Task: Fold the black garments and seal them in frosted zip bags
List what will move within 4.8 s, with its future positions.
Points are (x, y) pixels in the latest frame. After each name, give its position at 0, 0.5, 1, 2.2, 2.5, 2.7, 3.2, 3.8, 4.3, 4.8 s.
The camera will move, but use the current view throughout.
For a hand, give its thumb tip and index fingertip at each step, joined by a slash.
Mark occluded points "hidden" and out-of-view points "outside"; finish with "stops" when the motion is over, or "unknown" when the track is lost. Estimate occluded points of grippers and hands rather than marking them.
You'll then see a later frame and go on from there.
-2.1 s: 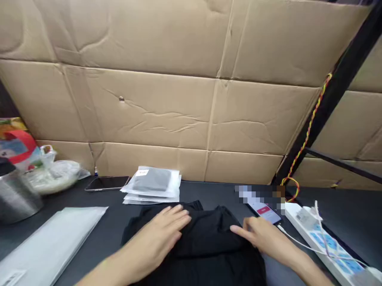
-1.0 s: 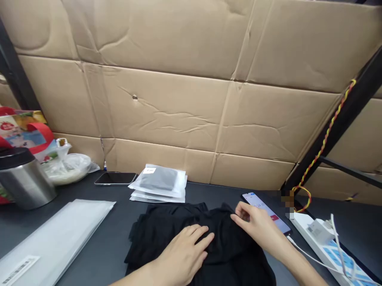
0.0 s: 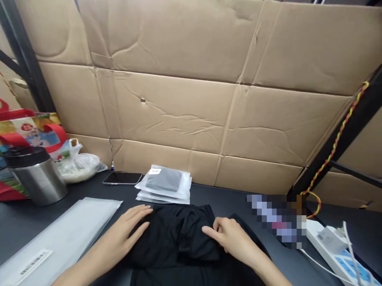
black garment: (174, 237) (192, 231) (187, 237) (190, 234) (189, 234) (191, 230) (223, 209) (195, 255) (188, 230) (200, 232)
frosted zip bag: (63, 238) (63, 238) (63, 238) (62, 235) (88, 227) (106, 221) (169, 235) (169, 232) (180, 224) (206, 233)
left hand: (149, 225)/(156, 212) (170, 244)/(183, 227) (172, 249)/(186, 230) (90, 235)/(79, 247) unknown
right hand: (207, 227)/(218, 237) (227, 212)/(233, 212) (196, 221)/(189, 211) (180, 261)/(181, 224) (182, 256)/(182, 219) (190, 239)/(183, 215) (227, 211)/(222, 201) (210, 276)/(183, 253) (181, 256)/(173, 236) (193, 245)/(192, 216)

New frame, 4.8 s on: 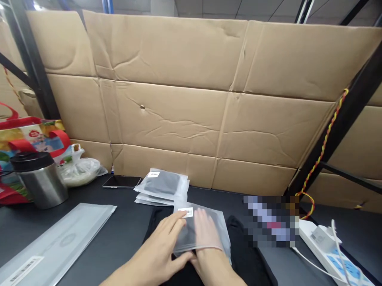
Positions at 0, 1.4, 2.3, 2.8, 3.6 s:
black garment: (196, 232) (202, 223) (201, 224) (217, 223) (211, 196)
black garment: (239, 256) (239, 256) (239, 256) (239, 256) (210, 248)
frosted zip bag: (200, 230) (198, 224) (197, 225) (215, 224) (209, 198)
left hand: (188, 251)/(192, 229) (205, 241)/(215, 227) (163, 264)/(170, 269) (203, 233)/(218, 219) (188, 214)/(191, 209)
right hand: (189, 246)/(188, 217) (237, 244)/(227, 240) (235, 240)/(236, 251) (245, 237)/(249, 240) (238, 246)/(246, 251)

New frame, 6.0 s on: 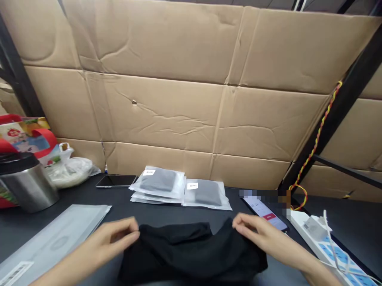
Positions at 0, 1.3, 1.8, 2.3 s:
black garment: (194, 250) (193, 241) (203, 238) (182, 238)
left hand: (142, 228)/(135, 240) (147, 245)/(152, 214) (209, 259)/(220, 234) (171, 263)/(184, 232)
right hand: (237, 227)/(238, 237) (242, 239)/(240, 222) (246, 225)/(255, 234) (194, 268)/(190, 233)

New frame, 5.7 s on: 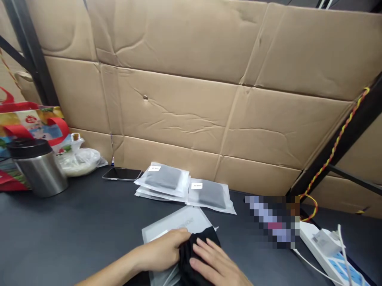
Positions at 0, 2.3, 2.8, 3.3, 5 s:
black garment: (197, 256) (200, 231) (193, 227) (187, 229) (193, 226)
frosted zip bag: (174, 234) (193, 230) (187, 229) (186, 231) (191, 229)
left hand: (189, 249)/(191, 257) (199, 240)/(209, 221) (193, 233)/(200, 211) (174, 254)/(181, 220) (162, 259)/(173, 245)

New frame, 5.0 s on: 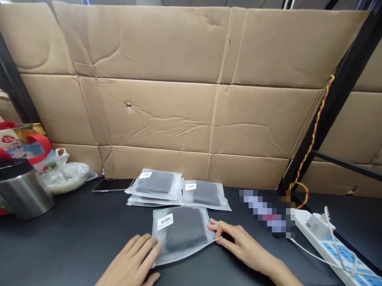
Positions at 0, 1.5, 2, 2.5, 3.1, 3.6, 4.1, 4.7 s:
black garment: (186, 230) (203, 190) stops
frosted zip bag: (183, 233) (201, 192) stops
left hand: (154, 269)/(166, 252) (172, 242)/(181, 223) stops
right hand: (218, 238)/(219, 245) (203, 238)/(199, 222) stops

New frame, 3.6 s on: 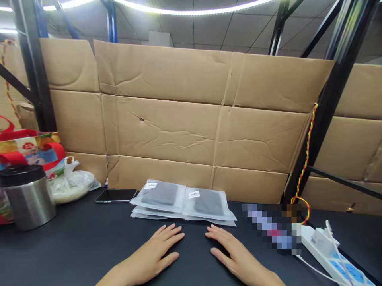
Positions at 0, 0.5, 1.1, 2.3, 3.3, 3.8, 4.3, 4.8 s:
black garment: (208, 202) (208, 202) (208, 202) (208, 202) (208, 202) (208, 202) (208, 202) (211, 214)
frosted zip bag: (207, 203) (207, 203) (207, 203) (207, 203) (207, 203) (207, 203) (207, 203) (212, 216)

